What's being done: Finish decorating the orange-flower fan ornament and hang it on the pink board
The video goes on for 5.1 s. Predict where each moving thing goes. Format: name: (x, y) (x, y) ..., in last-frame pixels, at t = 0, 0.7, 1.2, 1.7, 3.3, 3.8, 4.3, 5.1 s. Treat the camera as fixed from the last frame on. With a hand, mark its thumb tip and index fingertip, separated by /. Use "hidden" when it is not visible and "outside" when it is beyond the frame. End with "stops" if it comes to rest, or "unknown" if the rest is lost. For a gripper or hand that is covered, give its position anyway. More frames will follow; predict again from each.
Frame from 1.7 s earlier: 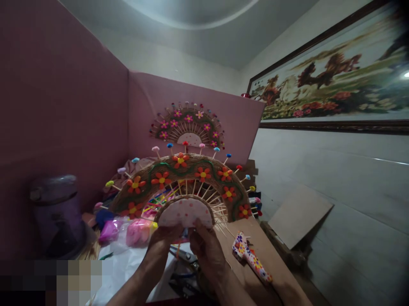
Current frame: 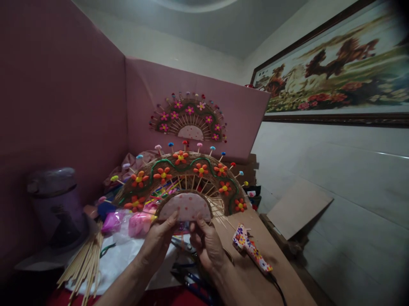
orange-flower fan ornament: (183, 183) (183, 183) (183, 184) (185, 181) (196, 154) (195, 149) (193, 150) (190, 126)
left hand: (180, 212)/(183, 204) (181, 213)/(182, 204) (179, 212)/(181, 206) (176, 210)/(175, 199) (189, 173)/(185, 171) (191, 164)/(187, 163) (188, 163)/(184, 163) (185, 141)/(182, 135)

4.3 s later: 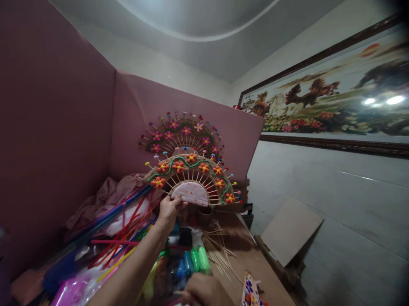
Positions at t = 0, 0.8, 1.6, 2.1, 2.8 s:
orange-flower fan ornament: (190, 178) (189, 150) (185, 137) (186, 137) (184, 140)
left hand: (185, 193)/(179, 194) (182, 166)/(178, 159) (180, 150)/(177, 148) (179, 150)/(176, 149) (176, 154)/(174, 152)

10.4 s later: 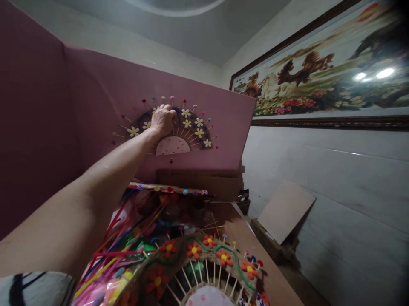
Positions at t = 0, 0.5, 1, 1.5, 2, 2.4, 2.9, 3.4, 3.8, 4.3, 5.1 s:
white-flower fan ornament: (171, 131) (173, 131) (171, 132) (168, 130) (163, 130) (164, 127) (163, 126) (160, 126) (162, 126) (167, 124) (169, 123)
short wooden stick: hidden hidden (177, 116) (175, 115) (175, 113) (175, 110) (175, 106) (179, 107) (181, 107) (184, 107) (228, 185)
left hand: (173, 120)/(176, 122) (174, 119)/(176, 121) (174, 117)/(174, 119) (171, 137)/(171, 120) (169, 145)/(177, 127) (171, 150)/(178, 131) (167, 147)/(177, 130) (168, 148)/(176, 133) (168, 119)/(170, 117) (175, 115)/(176, 116) (172, 113)/(172, 110)

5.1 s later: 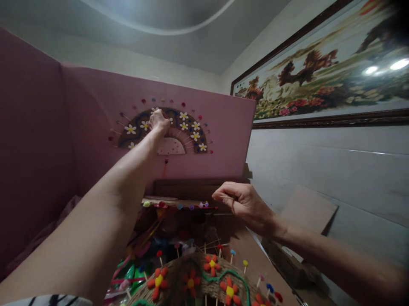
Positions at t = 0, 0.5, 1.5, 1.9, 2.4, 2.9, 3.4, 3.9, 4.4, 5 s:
orange-flower fan ornament: (198, 291) (198, 291) (198, 291) (198, 291) (198, 291) outside outside outside outside outside
short wooden stick: (226, 199) (239, 226) outside outside outside outside outside outside outside outside
right hand: (215, 194)/(217, 204) (223, 216)/(224, 228) outside outside outside outside outside unknown

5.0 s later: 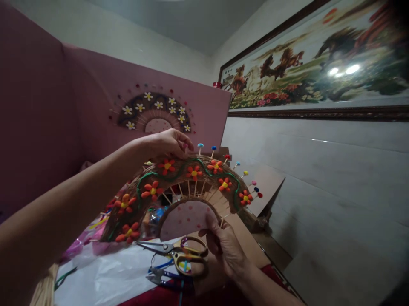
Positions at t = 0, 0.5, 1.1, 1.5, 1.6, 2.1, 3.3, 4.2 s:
orange-flower fan ornament: (182, 192) (180, 139) (155, 102) (153, 103) (154, 102) (155, 102) (154, 114) (153, 113)
short wooden stick: (222, 223) (211, 165) hidden hidden hidden hidden hidden hidden
left hand: (188, 158)/(194, 150) (128, 121)/(127, 136) (144, 121)/(141, 120) (142, 118)/(141, 116) (143, 118)/(141, 117) (147, 116)/(145, 115) (146, 130)/(143, 128) (145, 165)/(143, 156)
right hand: (208, 214)/(208, 225) (198, 160)/(201, 166) (175, 124)/(175, 126) (169, 115)/(168, 122) (170, 115)/(169, 122) (173, 113)/(171, 120) unknown

